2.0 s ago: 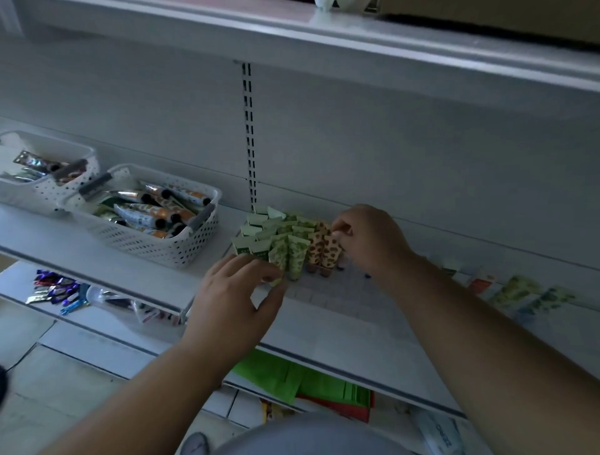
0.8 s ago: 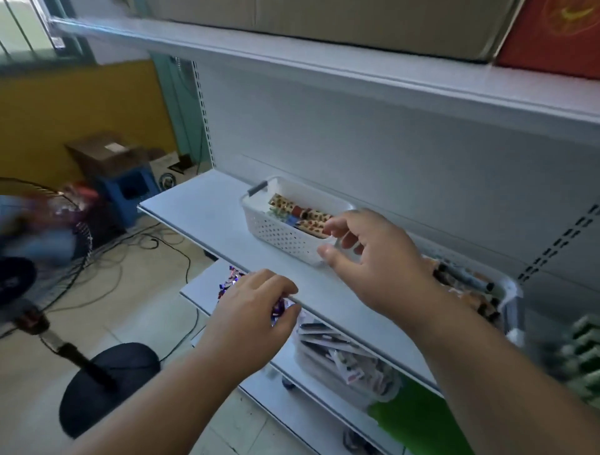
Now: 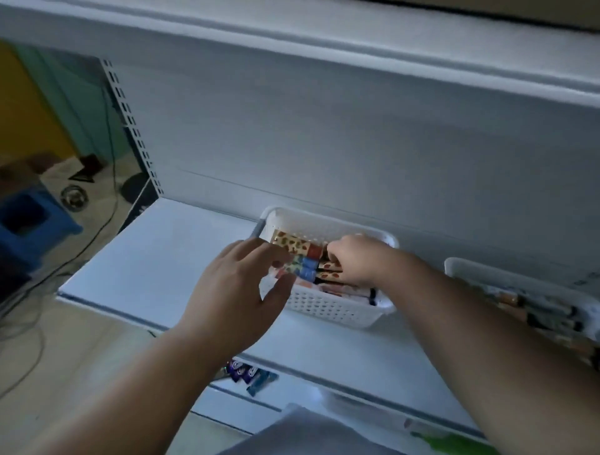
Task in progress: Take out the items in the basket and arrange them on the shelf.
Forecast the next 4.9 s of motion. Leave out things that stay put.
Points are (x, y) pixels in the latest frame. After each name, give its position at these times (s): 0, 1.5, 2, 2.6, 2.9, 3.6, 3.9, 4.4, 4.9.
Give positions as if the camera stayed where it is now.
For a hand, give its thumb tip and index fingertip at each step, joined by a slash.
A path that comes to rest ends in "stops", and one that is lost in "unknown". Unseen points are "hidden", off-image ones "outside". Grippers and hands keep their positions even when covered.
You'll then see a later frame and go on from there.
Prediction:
strawberry-print cream tube: (330, 266) (520, 395) hidden outside outside outside outside stops
strawberry-print cream tube: (298, 245) (411, 312) outside outside outside outside outside outside outside
left hand: (289, 274)/(288, 263) (429, 322)/(410, 306) outside outside outside outside outside outside outside
right hand: (344, 269)/(341, 265) (521, 339)/(531, 344) unknown

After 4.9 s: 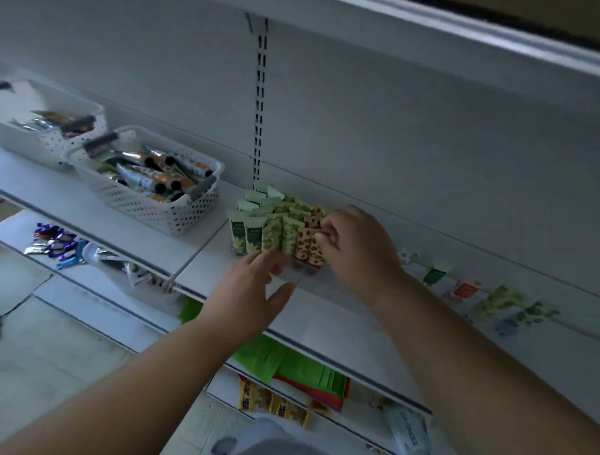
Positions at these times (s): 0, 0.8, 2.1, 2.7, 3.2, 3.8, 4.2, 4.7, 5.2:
strawberry-print cream tube: hidden hidden (43, 127) outside outside outside (146, 261) (300, 242) (298, 251)
strawberry-print cream tube: hidden hidden hidden (55, 108) (69, 122) outside (156, 254) (249, 246) (262, 262)
left hand: (295, 282)/(289, 263) outside outside (46, 105)/(60, 98) (57, 107)/(61, 112) (8, 181)/(8, 181) (159, 261)/(164, 269) (256, 255)/(253, 249) (274, 270)/(275, 265)
right hand: (319, 234)/(325, 228) outside (48, 128)/(56, 130) outside outside outside (164, 224)/(173, 235) (301, 222)/(317, 217) (295, 237)/(304, 229)

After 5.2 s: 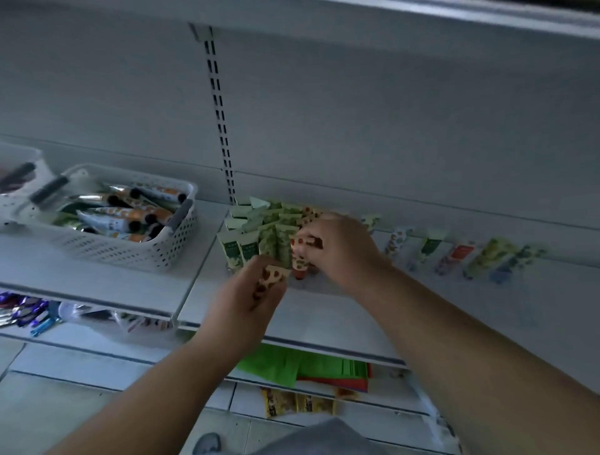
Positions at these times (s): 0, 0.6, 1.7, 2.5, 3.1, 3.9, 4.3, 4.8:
strawberry-print cream tube: (270, 280) (280, 270) (313, 260) hidden hidden hidden hidden hidden
left hand: (284, 284)/(284, 279) (290, 277)/(279, 274) (280, 296)/(271, 282) outside outside outside outside outside
right hand: (294, 244)/(299, 233) (297, 237)/(300, 241) (302, 237)/(313, 230) outside outside outside outside outside

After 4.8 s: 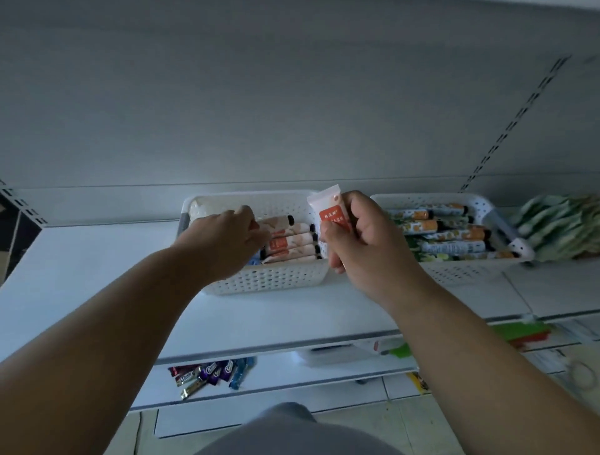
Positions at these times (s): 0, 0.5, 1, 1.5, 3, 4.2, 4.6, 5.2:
pink tube with red label: (332, 216) outside outside outside hidden hidden hidden hidden
pink tube with red label: (270, 224) (583, 287) outside outside outside hidden hidden hidden
left hand: (265, 226)/(250, 230) (563, 276)/(566, 260) outside outside outside outside outside (393, 396)/(367, 381)
right hand: (325, 221)/(325, 219) outside outside outside outside outside outside (425, 294)/(412, 268)

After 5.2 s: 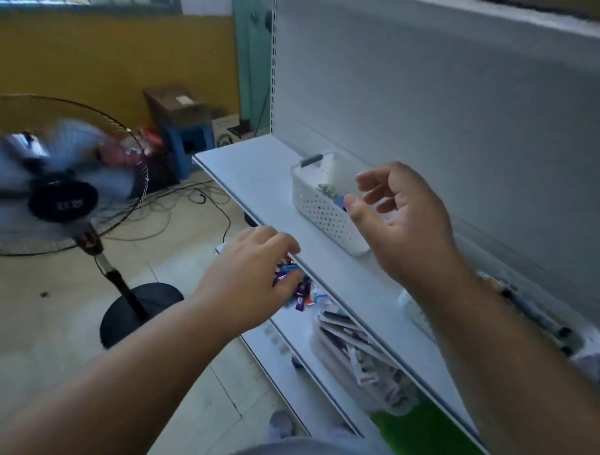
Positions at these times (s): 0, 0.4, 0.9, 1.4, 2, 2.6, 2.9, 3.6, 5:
green and blue berry-print tube: hidden (311, 167) (327, 188) (345, 137) (353, 160) (357, 178) (383, 210) hidden outside
green and blue berry-print tube: hidden (324, 197) (324, 197) (324, 197) (332, 203) (338, 179) (343, 195) outside outside
left hand: (300, 272)/(297, 252) (284, 188)/(288, 176) (275, 170)/(282, 159) (305, 164)/(310, 158) (325, 191)/(338, 198) (341, 182)/(343, 175) (357, 206)/(354, 193) outside outside
right hand: (350, 196)/(358, 181) (334, 149)/(342, 146) (336, 191)/(334, 188) (340, 158)/(347, 149) (346, 161)/(347, 167) (350, 176)/(352, 182) (385, 200)/(382, 212) unknown

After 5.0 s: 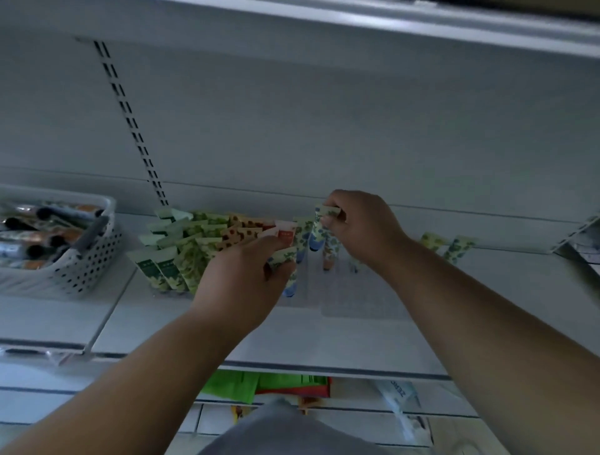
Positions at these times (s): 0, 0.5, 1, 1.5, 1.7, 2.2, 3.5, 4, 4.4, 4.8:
green and blue berry-print tube: (321, 226) (320, 232) (304, 242) (306, 238) (306, 238) (306, 238) hidden hidden hidden hidden
green and blue berry-print tube: (288, 269) (289, 275) (287, 279) (298, 254) (304, 261) (304, 264) hidden hidden hidden hidden
left hand: (293, 257)/(290, 237) (292, 264)/(285, 241) (290, 268)/(289, 244) (296, 248)/(296, 230) (298, 249)/(294, 238) (295, 278)/(292, 261) outside outside outside outside
right hand: (323, 217)/(330, 214) (320, 220)/(324, 219) (304, 227)/(307, 227) (326, 224)/(333, 212) (340, 237)/(347, 226) (325, 243)/(331, 231) outside outside outside outside

